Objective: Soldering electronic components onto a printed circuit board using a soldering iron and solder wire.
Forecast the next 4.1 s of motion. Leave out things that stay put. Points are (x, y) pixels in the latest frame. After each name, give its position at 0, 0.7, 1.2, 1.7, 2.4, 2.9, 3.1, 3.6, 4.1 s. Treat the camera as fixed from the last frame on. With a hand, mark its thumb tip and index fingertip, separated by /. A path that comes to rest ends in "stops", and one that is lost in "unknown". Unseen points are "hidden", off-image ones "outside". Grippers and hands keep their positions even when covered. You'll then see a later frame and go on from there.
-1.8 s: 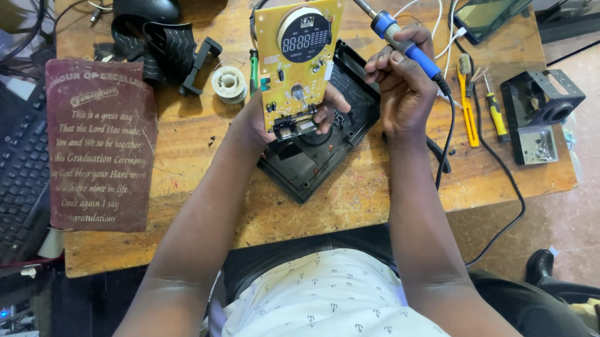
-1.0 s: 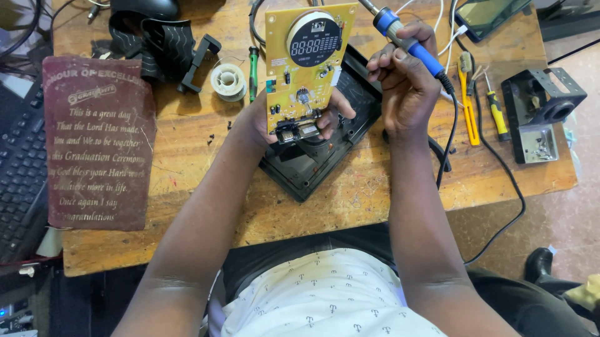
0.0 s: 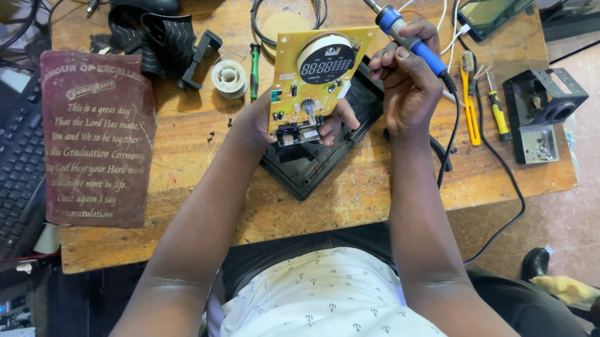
green and yellow circuit board: (317, 80) (322, 45) (354, 35) (362, 26) (371, 20) (372, 22) (376, 23) (376, 27) (341, 18)
blue and grey soldering iron: (407, 36) (403, 32) (413, 28) (419, 30) (424, 34) (425, 36) (426, 38) (427, 39) (408, 31)
left hand: (307, 99)/(354, 126) (310, 69)/(323, 67) (327, 78)/(327, 69) (338, 98)/(352, 50) (340, 103)/(357, 56) (338, 104)/(350, 59) (338, 105)/(353, 60) (336, 105)/(353, 60) (332, 80)/(333, 39)
right hand: (399, 53)/(406, 35) (389, 57)/(400, 32) (381, 56)/(410, 23) (390, 51)/(419, 22) (394, 53)/(422, 24) (396, 53)/(421, 23) (395, 54)/(420, 24) (396, 54)/(419, 25) (405, 38)/(409, 26)

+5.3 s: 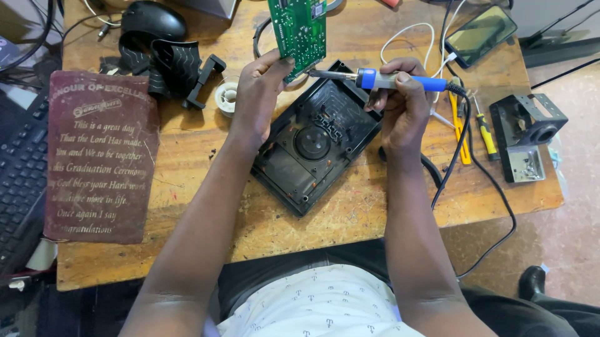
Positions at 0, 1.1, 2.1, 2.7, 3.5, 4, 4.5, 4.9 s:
green and yellow circuit board: (299, 26) (314, 26) (311, 25) (316, 27) (313, 25) (317, 25) stops
left hand: (290, 58)/(306, 54) (300, 60)/(309, 46) stops

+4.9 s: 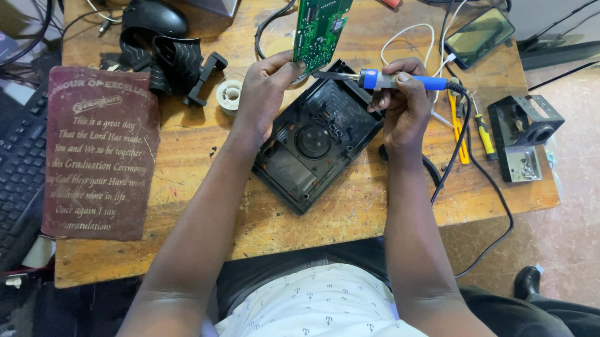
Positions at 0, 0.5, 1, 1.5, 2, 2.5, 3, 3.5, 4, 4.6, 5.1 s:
green and yellow circuit board: (321, 24) (318, 25) (321, 25) (321, 24) (321, 23) (324, 23) (322, 24) (321, 23) (299, 44) (300, 65) (303, 64)
blue and grey soldering iron: (388, 81) (394, 80) (392, 80) (391, 80) (395, 79) (392, 80) (393, 80) (395, 78) (416, 74) (546, 106) outside
left hand: (302, 60)/(315, 50) (301, 60)/(313, 51) (303, 62)/(315, 49) (302, 62)/(314, 50) (302, 62)/(314, 50) (304, 63)/(316, 51) (302, 63)/(315, 52) (302, 63)/(315, 51) (293, 67)/(299, 72) (296, 74)/(304, 79) (300, 73)/(297, 87)
right hand: (399, 77)/(386, 73) (405, 76)/(391, 73) (402, 75)/(389, 72) (401, 76)/(387, 71) (406, 75)/(392, 72) (403, 75)/(391, 71) (404, 76)/(390, 73) (404, 76)/(390, 71) (425, 72)/(414, 66) (517, 125)/(520, 102) outside

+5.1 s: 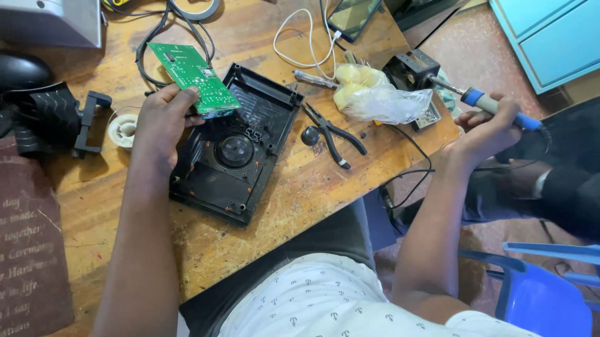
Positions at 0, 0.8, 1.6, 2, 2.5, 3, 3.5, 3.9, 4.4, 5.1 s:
green and yellow circuit board: (194, 79) (196, 80) (197, 80) (197, 80) (196, 78) (195, 80) (194, 78) (196, 76) (213, 56) (230, 65)
blue and grey soldering iron: (489, 105) (434, 105) (434, 105) (434, 105) (434, 105) (434, 105) (434, 105) (434, 105) (434, 105) (466, 108)
clear plastic bag of yellow round items: (380, 96) (380, 96) (361, 96) (358, 113) (370, 106) (360, 98) (386, 55) (358, 72) (366, 80) (366, 80)
left hand: (194, 88)/(196, 103) (198, 91)/(199, 94) (199, 90)/(201, 92) (198, 91)/(201, 93) (199, 90)/(201, 93) (198, 90)/(202, 101) (198, 90)/(206, 95) (201, 89)/(195, 104) (208, 86)/(218, 78) (228, 97)/(236, 86)
right hand: (504, 100)/(492, 99) (437, 121)/(431, 116) (359, 139)/(355, 134) (375, 151)/(356, 141) (413, 84)/(412, 86) (368, 109)/(365, 89) (421, 37)/(414, 19) (390, 76)/(377, 60) (450, 83)/(449, 64) (464, 123)/(463, 107)

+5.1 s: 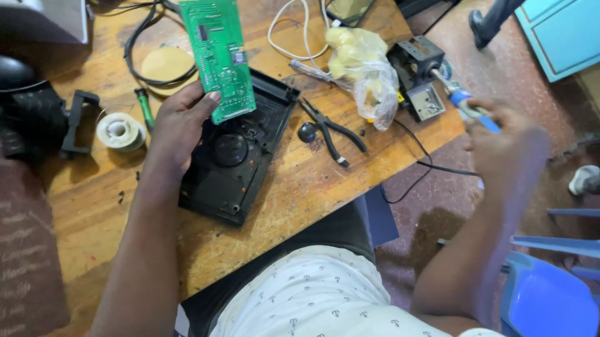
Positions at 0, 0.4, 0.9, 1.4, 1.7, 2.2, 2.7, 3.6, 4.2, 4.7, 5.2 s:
green and yellow circuit board: (219, 60) (203, 57) (180, 35) (178, 42) (183, 44) (181, 42) (183, 43) (192, 49) (184, 59) (189, 57) (189, 57)
blue and grey soldering iron: (469, 108) (406, 120) (280, 20) (261, 28) (259, 27) (259, 28) (257, 28) (270, 20) (273, 17) (282, 13) (278, 15)
white spool of solder wire: (120, 132) (120, 132) (120, 132) (120, 132) (120, 132) (120, 132) (120, 132) (120, 132) (120, 132) (104, 89) (174, 104)
left hand: (218, 94)/(227, 82) (205, 88)/(212, 81) (190, 81)/(192, 64) (189, 85)/(167, 104) (192, 84)/(198, 70) (189, 81)/(198, 74) (191, 82)/(198, 75) (194, 84)/(203, 78) (181, 84)/(184, 95) (114, 98)/(115, 83) (183, 83)/(183, 81)
right hand: (468, 120)/(468, 103) (447, 151)/(451, 117) outside/(322, 1) (304, 20)/(300, 26) (304, 20)/(299, 26) (302, 20)/(295, 25) (300, 19)/(294, 26) (317, 11)/(308, 18) (316, 13)/(309, 11) (318, 10)/(308, 16) (309, 14)/(292, 14)

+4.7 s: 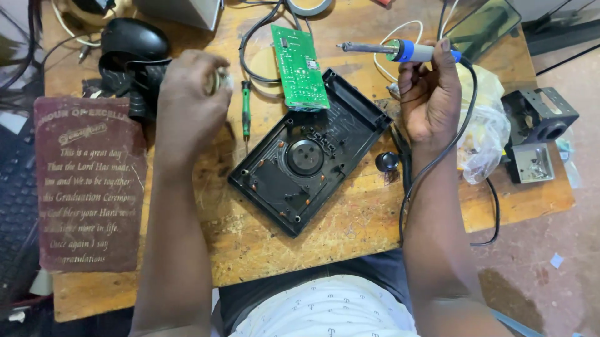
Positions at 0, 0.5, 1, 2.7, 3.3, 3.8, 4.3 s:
green and yellow circuit board: (300, 67) (300, 67) (304, 69) (347, 72) (346, 70) (301, 58) (286, 65)
blue and grey soldering iron: (419, 52) (408, 53) (380, 56) (400, 58) (408, 55) (435, 38) (431, 71)
white spool of solder wire: (219, 81) (278, 113) (264, 132) hidden (321, 151) (293, 140) (275, 136)
left hand: (225, 91)/(229, 77) (291, 95)/(292, 93) (292, 101)/(287, 96) (402, 307)/(391, 303) (339, 126)/(329, 123) (299, 115)/(300, 111) (272, 117)/(269, 120)
right hand: (444, 44)/(429, 47) (434, 48)/(413, 43) (356, 81)/(367, 64) (369, 72)/(395, 56) (373, 68)/(405, 59) (474, 42)/(451, 32) (475, 54)/(445, 68)

